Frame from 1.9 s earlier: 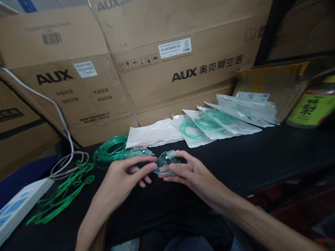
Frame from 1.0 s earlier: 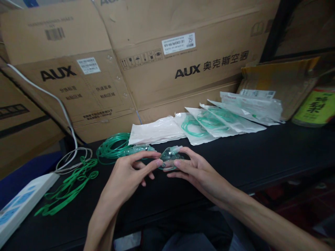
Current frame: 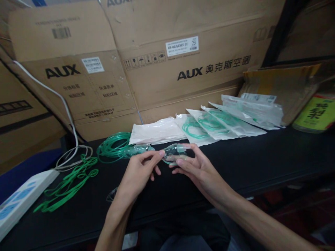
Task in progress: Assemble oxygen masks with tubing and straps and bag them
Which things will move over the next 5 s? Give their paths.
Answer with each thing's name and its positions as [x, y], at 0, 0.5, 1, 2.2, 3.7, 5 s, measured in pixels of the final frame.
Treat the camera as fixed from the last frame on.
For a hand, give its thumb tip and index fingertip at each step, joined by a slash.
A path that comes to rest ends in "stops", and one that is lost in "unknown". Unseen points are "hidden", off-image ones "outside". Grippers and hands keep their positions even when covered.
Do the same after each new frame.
clear green oxygen mask: [174, 154] [163, 164] [165, 179] [159, 174] [162, 179] [164, 183]
metal nose clip: [164, 154] [160, 156] [160, 172] [157, 168] [158, 175] [160, 177]
left hand: [166, 152]/[166, 160] [159, 156]/[159, 164] [158, 175]/[156, 188] [153, 169]/[155, 166] [155, 172]/[157, 166] [157, 176]/[153, 187]
right hand: [177, 160]/[180, 148] [170, 157]/[165, 156] [160, 179]/[159, 169] [160, 173]/[152, 177] [160, 175]/[158, 176] [163, 177]/[161, 180]

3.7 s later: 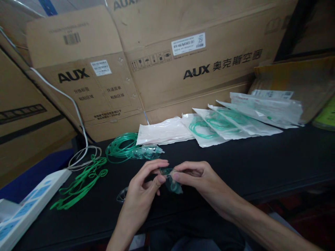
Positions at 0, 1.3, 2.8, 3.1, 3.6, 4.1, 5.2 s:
left hand: [166, 173]/[166, 166] [167, 177]/[163, 188] [171, 181]/[175, 181] [169, 186]/[175, 184] [160, 177]/[163, 177] [156, 179]/[156, 184] [161, 181]/[168, 168]
right hand: [171, 177]/[168, 177] [175, 179]/[172, 181] [167, 187]/[163, 170] [166, 190]/[161, 176] [165, 195]/[168, 173] [169, 191]/[163, 173] [170, 179]/[166, 172]

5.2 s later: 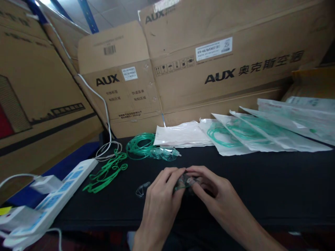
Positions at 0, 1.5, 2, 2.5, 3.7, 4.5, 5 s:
clear green oxygen mask: [186, 183] [195, 163] [201, 166] [208, 162] [193, 180] [193, 172] [190, 176]
green elastic strap: hidden [116, 162] hidden hidden [186, 176] [175, 172] [181, 157]
left hand: [178, 182]/[186, 171] [115, 161]/[114, 162] unknown
right hand: [188, 182]/[184, 174] [196, 164]/[190, 158] [202, 164]/[197, 161] [219, 157]/[207, 156] [195, 174]/[188, 172] [192, 179]/[194, 166] [190, 192]/[190, 164]

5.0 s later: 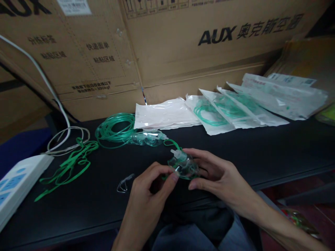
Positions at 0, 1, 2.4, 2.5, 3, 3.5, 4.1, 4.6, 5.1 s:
clear green oxygen mask: [184, 165] [185, 163] [182, 168] [182, 164] [182, 167] [181, 173] [182, 175] [178, 177] [185, 177]
green elastic strap: [172, 143] [174, 142] [173, 143] [174, 140] [173, 143] [172, 147] [171, 152] [168, 153] [166, 153]
left hand: [175, 174]/[177, 179] [179, 176]/[181, 181] [181, 184]/[184, 180] [179, 180]/[182, 176] [179, 181]/[181, 170] [181, 182]/[176, 166] [172, 189]/[176, 176] [172, 190]/[174, 180] [186, 193]/[183, 176]
right hand: [187, 186]/[184, 152] [189, 172]/[189, 153] [193, 180]/[190, 158] [195, 179]/[187, 167] [192, 178]/[183, 179] [192, 179]/[186, 182] [206, 168]/[198, 171] [207, 169]/[202, 175] [187, 190]/[178, 157]

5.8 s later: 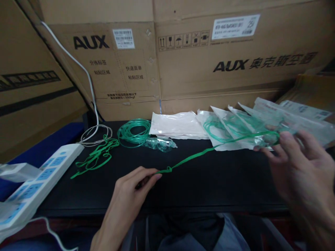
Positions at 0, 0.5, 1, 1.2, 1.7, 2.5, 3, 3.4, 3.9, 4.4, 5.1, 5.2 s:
clear green oxygen mask: [272, 138] [268, 135] [263, 133] [230, 140] [200, 170] [196, 172] [198, 171] [200, 170] [199, 169] [198, 171] [202, 166] [201, 167]
green elastic strap: [202, 153] [201, 150] [180, 155] [173, 174] [178, 184] [180, 178] [182, 178] [186, 181] [190, 167] [174, 151] [178, 152] [179, 153]
left hand: [159, 176]/[160, 175] [137, 174]/[137, 167] unknown

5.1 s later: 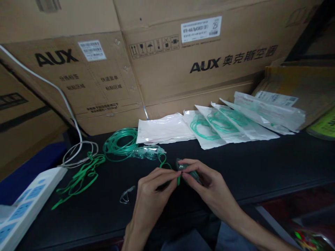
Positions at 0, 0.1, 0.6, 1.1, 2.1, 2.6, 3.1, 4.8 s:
clear green oxygen mask: [187, 172] [187, 172] [185, 176] [182, 183] [173, 188] [193, 169] [191, 164] [211, 158]
green elastic strap: [163, 160] [164, 161] [169, 161] [169, 165] [161, 184] [145, 194] [167, 185] [183, 194]
left hand: [176, 178]/[183, 176] [175, 178]/[182, 173] [186, 185]/[184, 174] [178, 186]/[180, 178] [163, 173]/[170, 169] [127, 184]/[132, 175] [116, 173]/[118, 169] [88, 89]/[106, 106]
right hand: [182, 174]/[182, 176] [183, 174]/[184, 179] [182, 178]/[183, 182] [184, 182]/[185, 184] [177, 196]/[168, 178] [193, 179]/[187, 159] [190, 171]/[185, 157] [213, 150]/[200, 152]

